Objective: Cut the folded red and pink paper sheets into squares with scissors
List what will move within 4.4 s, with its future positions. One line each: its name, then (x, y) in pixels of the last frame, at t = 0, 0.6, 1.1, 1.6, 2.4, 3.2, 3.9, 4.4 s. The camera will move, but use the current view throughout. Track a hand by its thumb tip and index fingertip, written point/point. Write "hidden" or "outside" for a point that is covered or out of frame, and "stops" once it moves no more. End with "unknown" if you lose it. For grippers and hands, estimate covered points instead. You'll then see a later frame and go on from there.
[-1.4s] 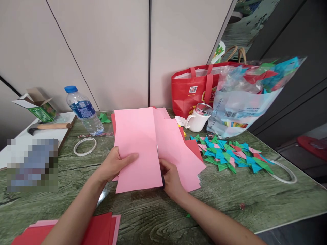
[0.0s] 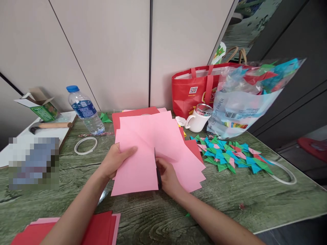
creased pink paper sheet: (138, 152) (137, 153) (138, 153) (138, 153) (139, 157) (139, 157) (140, 160) (140, 160)
pink paper half-sheet: (168, 137) (166, 139) (167, 140) (167, 139) (170, 139) (170, 139) (175, 139) (174, 139)

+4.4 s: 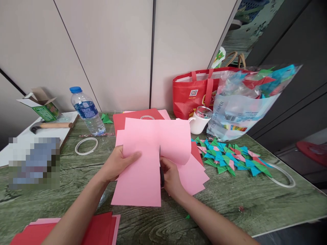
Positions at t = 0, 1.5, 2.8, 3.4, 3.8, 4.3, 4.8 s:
creased pink paper sheet: (141, 161) (138, 166) (137, 164) (139, 167) (138, 167) (139, 167) (139, 171)
left hand: (142, 153)/(142, 154) (138, 152)/(139, 152) (136, 149)/(137, 153) (138, 151)/(138, 154) (139, 151)/(138, 155) (139, 151)/(138, 156) (140, 153)/(139, 155)
right hand: (149, 171)/(152, 168) (149, 172)/(150, 161) (148, 176)/(150, 172) (152, 174)/(151, 171) (150, 173)/(151, 170) (151, 173)/(151, 171) (151, 171)/(151, 166)

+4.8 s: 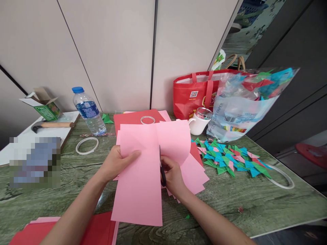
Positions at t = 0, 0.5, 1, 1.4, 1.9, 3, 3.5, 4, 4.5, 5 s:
creased pink paper sheet: (139, 170) (140, 170) (140, 170) (140, 171) (141, 174) (141, 173) (137, 172) (139, 181) stops

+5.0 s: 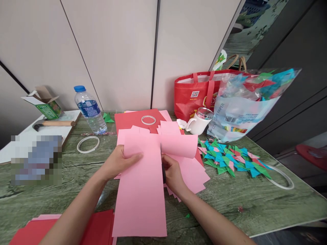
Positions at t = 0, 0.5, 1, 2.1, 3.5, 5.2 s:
black-handled scissors: (163, 167) (164, 167) (164, 167) (166, 164) (166, 164) (192, 153)
creased pink paper sheet: (142, 180) (142, 181) (141, 182) (144, 187) (145, 188) hidden
pink paper half-sheet: (179, 146) (179, 146) (179, 145) (183, 149) (182, 150) (186, 165)
left hand: (143, 155)/(142, 157) (143, 155)/(143, 157) (143, 156)/(143, 157) (146, 160)/(146, 160) (147, 161)/(148, 162) unknown
right hand: (154, 168)/(155, 164) (153, 169)/(155, 165) (154, 168)/(155, 166) (156, 165)/(157, 162) (158, 165)/(156, 157) (194, 157)/(189, 151)

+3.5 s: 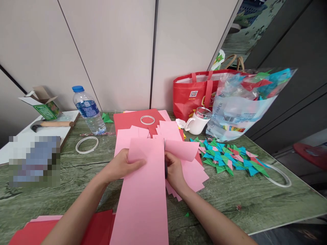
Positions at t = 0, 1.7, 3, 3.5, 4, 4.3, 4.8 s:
black-handled scissors: (166, 163) (191, 152) (151, 158) (140, 156) (141, 158) stops
creased pink paper sheet: (144, 188) hidden (132, 155) (126, 152) stops
pink paper half-sheet: (181, 150) (185, 165) stops
right hand: (157, 164)/(155, 157) (193, 156)/(188, 150) (142, 159)/(145, 153) (130, 160)/(134, 152) (131, 162)/(135, 153) stops

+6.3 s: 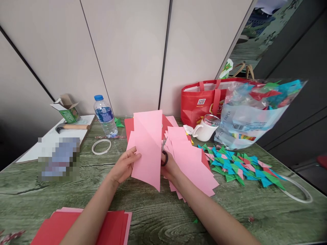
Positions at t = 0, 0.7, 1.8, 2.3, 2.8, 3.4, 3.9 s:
black-handled scissors: (163, 153) (185, 148) (182, 153) (161, 174) stops
creased pink paper sheet: (148, 148) (149, 141) (138, 124) (143, 123) (151, 126) stops
left hand: (143, 155)/(146, 147) (134, 147)/(136, 150) (133, 144)/(134, 151) (135, 145)/(137, 155) (141, 149)/(142, 163) stops
right hand: (155, 150)/(154, 149) (176, 146)/(180, 143) (173, 152)/(174, 152) (153, 180)/(153, 172) stops

